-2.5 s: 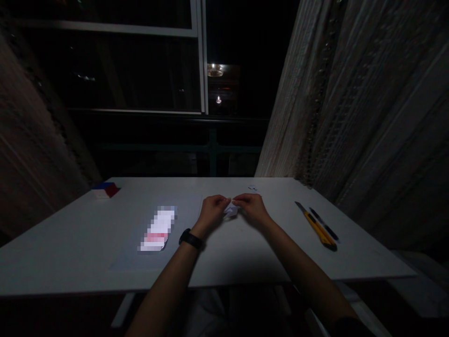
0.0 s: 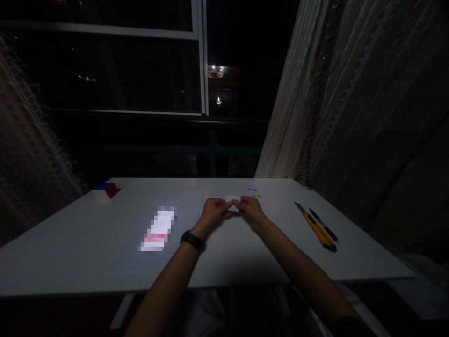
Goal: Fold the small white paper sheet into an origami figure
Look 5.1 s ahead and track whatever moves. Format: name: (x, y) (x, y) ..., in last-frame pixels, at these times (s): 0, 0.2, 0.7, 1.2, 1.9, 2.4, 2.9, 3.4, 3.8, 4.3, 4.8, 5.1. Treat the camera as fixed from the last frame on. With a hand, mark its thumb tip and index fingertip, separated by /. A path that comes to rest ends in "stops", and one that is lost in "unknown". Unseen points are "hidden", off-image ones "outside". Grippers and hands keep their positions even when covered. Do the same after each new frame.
small white folded paper: (233, 203) (233, 204) (230, 209) (231, 214) (232, 211) (234, 214) (236, 212) (237, 214) (236, 212) (235, 210) (232, 208) (229, 218)
left hand: (234, 202)/(230, 208) (235, 204)/(230, 210) (230, 199)/(229, 205) (231, 202)/(229, 206) (233, 203)/(231, 206) (235, 212)/(231, 211) (234, 206)/(233, 210) (233, 210)/(233, 215) (232, 206)/(232, 212) (231, 203)/(231, 209) (229, 200)/(229, 206) (234, 206)/(232, 207)
right hand: (232, 201)/(237, 207) (232, 202)/(234, 206) (227, 205)/(231, 209) (227, 211)/(233, 213) (231, 204)/(236, 208) (231, 205)/(234, 208) (232, 200)/(236, 204) (232, 205)/(234, 204) (232, 206)/(234, 202) (232, 205)/(233, 200) (232, 203)/(238, 206) (228, 213)/(233, 213)

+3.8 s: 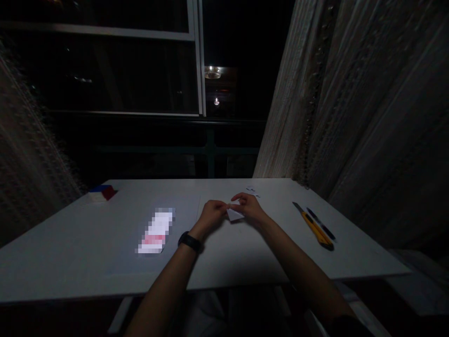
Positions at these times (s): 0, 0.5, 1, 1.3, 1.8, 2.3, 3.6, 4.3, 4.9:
small white folded paper: (234, 213) (233, 210) (230, 208) (227, 218) (225, 217) (225, 210) (231, 206) (234, 205) (233, 210)
left hand: (230, 207)/(231, 212) (229, 203)/(229, 209) (227, 200)/(227, 206) (232, 207)/(230, 207) (227, 205)/(226, 205) (225, 200)/(223, 200) (228, 202)/(227, 205) stops
right hand: (230, 206)/(233, 202) (230, 206)/(231, 201) (230, 203)/(236, 206) (226, 214)/(231, 213) (225, 213)/(227, 212) (225, 215)/(225, 200) (231, 203)/(234, 197) (233, 203)/(237, 195) (229, 212)/(229, 202)

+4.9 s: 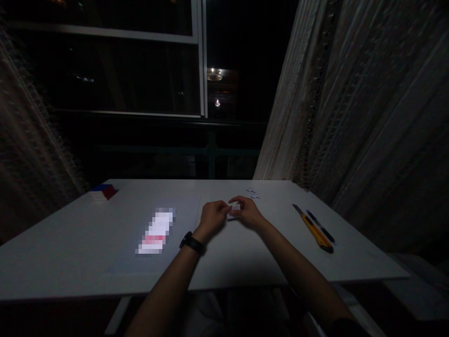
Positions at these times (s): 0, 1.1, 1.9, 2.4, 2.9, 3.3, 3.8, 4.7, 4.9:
small white folded paper: (233, 212) (232, 216) (231, 209) (228, 201) (229, 202) (226, 209) (226, 209) (229, 210) (232, 212)
left hand: (230, 207)/(230, 210) (230, 208)/(228, 213) (226, 202)/(224, 208) (222, 197)/(221, 203) (227, 198)/(227, 203) (228, 202)/(225, 201) (229, 204)/(225, 201) (227, 201)/(226, 210) (230, 203)/(228, 212)
right hand: (229, 214)/(229, 204) (232, 212)/(227, 205) (232, 206)/(229, 200) (237, 198)/(234, 193) (233, 204)/(237, 200) (230, 209)/(232, 206) (234, 209)/(231, 205) (232, 207)/(233, 205) (230, 208)/(236, 203)

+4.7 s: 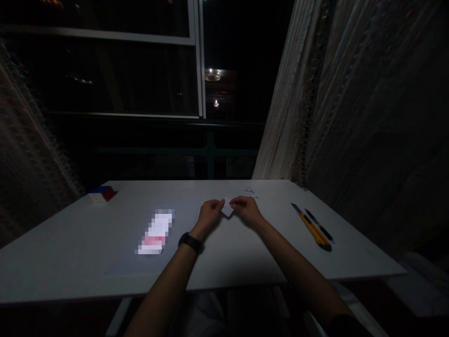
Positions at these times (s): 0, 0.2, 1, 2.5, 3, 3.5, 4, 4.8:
left hand: (225, 201)/(224, 210) (228, 203)/(226, 212) (231, 209)/(229, 213) (230, 208)/(227, 215) (231, 208)/(229, 212) (231, 207)/(229, 212) (223, 198)/(221, 208) (224, 199)/(223, 207)
right hand: (230, 207)/(231, 205) (228, 208)/(234, 203) (228, 218)/(228, 205) (227, 217)/(226, 206) (225, 220)/(225, 205) (225, 221)/(224, 204) (225, 215)/(227, 199) (234, 201)/(233, 196)

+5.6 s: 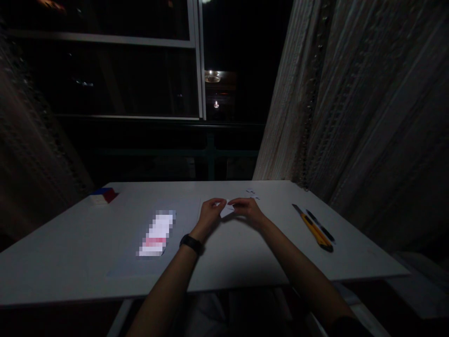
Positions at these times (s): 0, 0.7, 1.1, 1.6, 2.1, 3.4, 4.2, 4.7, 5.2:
left hand: (228, 202)/(227, 202) (229, 205)/(228, 203) (231, 208)/(228, 202) (232, 207)/(229, 203) (231, 207)/(228, 203) (233, 209)/(229, 202) (233, 212)/(232, 202) (233, 213)/(229, 204) (231, 207)/(231, 206)

